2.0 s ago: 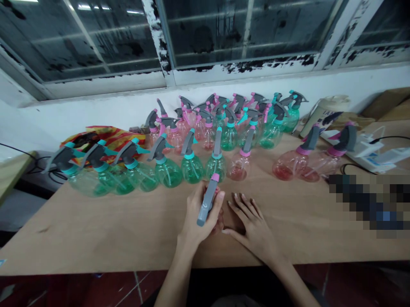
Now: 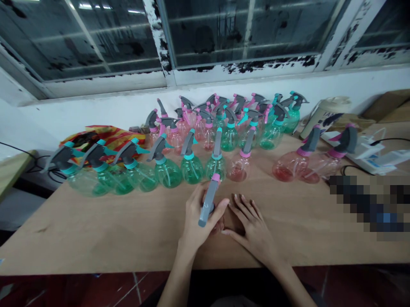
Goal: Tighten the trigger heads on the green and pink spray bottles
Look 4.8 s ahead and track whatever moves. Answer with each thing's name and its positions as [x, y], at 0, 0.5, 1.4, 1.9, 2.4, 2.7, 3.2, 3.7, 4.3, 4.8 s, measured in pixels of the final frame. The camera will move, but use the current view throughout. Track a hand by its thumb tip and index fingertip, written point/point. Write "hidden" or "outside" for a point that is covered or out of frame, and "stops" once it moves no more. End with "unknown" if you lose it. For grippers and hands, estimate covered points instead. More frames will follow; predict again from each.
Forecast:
pink spray bottle with grey trigger: [212, 209] [212, 209] [217, 206] [216, 206] [216, 204] [219, 205] [242, 215] [278, 187] [267, 158] [268, 157]
left hand: [224, 199]/[219, 185] [225, 202]/[219, 187] [224, 195]/[220, 182] [228, 199]/[221, 180] [224, 195]/[221, 189] [230, 198]/[225, 185] [264, 227]/[243, 182] [237, 229]/[234, 206] [222, 222]/[221, 211] [223, 218]/[221, 204]
right hand: [226, 230]/[228, 202] [226, 230]/[229, 203] [227, 231]/[230, 206] [231, 234]/[232, 208] [232, 241]/[231, 212] [229, 238]/[233, 203] [233, 237]/[237, 210] [269, 197]/[281, 185] [262, 166]/[274, 159] [283, 167]/[289, 159]

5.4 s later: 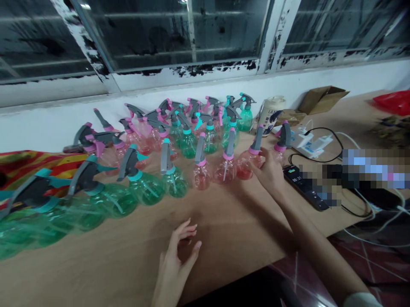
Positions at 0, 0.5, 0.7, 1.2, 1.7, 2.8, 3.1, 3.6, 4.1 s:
pink spray bottle with grey trigger: [252, 158] [252, 195] [225, 220] [168, 254] [158, 262] [162, 255] [164, 251] stops
left hand: [195, 240]/[190, 223] [203, 244]/[200, 226] [203, 247]/[198, 225] [171, 260]/[153, 220] [160, 243]/[159, 228] [168, 234]/[168, 217] [170, 232]/[172, 217] [170, 225]/[169, 234] [176, 232]/[172, 215]
right hand: [247, 159]/[258, 147] [244, 203]/[256, 191] [214, 232]/[228, 214] [150, 289]/[160, 255] [201, 251]/[204, 218] [203, 248]/[207, 219] stops

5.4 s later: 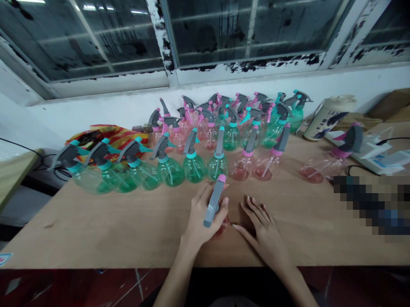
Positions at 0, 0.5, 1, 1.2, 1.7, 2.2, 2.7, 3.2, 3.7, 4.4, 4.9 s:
pink spray bottle with grey trigger: [217, 211] [216, 211] [217, 210] [217, 210] [219, 209] [220, 210] [220, 210] [228, 208] [251, 210] [299, 167] [296, 154]
left hand: [224, 197]/[229, 191] [224, 197]/[226, 190] [224, 196]/[228, 191] [224, 195]/[227, 197] [229, 196]/[230, 184] [231, 200]/[230, 184] [229, 196]/[231, 193] [246, 203]/[240, 188] [275, 229]/[250, 177] [250, 225]/[247, 205] [249, 223]/[247, 204]

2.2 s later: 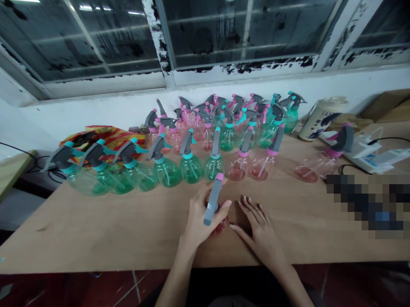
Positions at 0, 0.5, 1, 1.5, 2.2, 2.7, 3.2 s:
pink spray bottle with grey trigger: [217, 211] [217, 210] [224, 209] [247, 210] [294, 166] [291, 154] [287, 155]
left hand: [227, 200]/[226, 184] [224, 196]/[227, 193] [241, 203]/[235, 188] [269, 228]/[245, 177] [246, 225]/[243, 205] [245, 223]/[243, 204] [245, 222]/[243, 202]

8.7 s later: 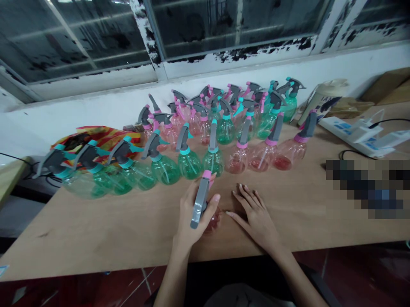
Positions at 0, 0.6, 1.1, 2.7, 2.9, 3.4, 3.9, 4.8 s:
pink spray bottle with grey trigger: [205, 211] [205, 212] hidden [207, 211] [209, 210] [235, 210] [312, 194] [318, 145]
right hand: [230, 213]/[233, 192] [230, 213]/[233, 192] [230, 213]/[234, 192] [231, 231]/[230, 197] [227, 242]/[228, 198] [227, 235]/[226, 206] [313, 204]/[319, 185] [318, 148]/[321, 135]

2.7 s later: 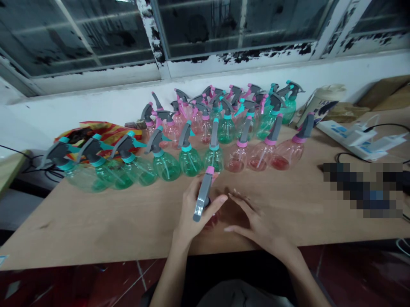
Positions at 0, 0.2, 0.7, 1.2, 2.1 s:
pink spray bottle with grey trigger: [206, 206] [208, 205] [234, 205] [307, 192] [314, 146]
left hand: [222, 194]/[216, 174] [227, 197]/[217, 173] [259, 212]/[242, 174] [266, 218]/[259, 192] [257, 214]/[257, 206]
right hand: [228, 227]/[229, 193] [225, 236]/[227, 194] [225, 228]/[225, 201] [308, 201]/[315, 184] [315, 149]/[318, 137]

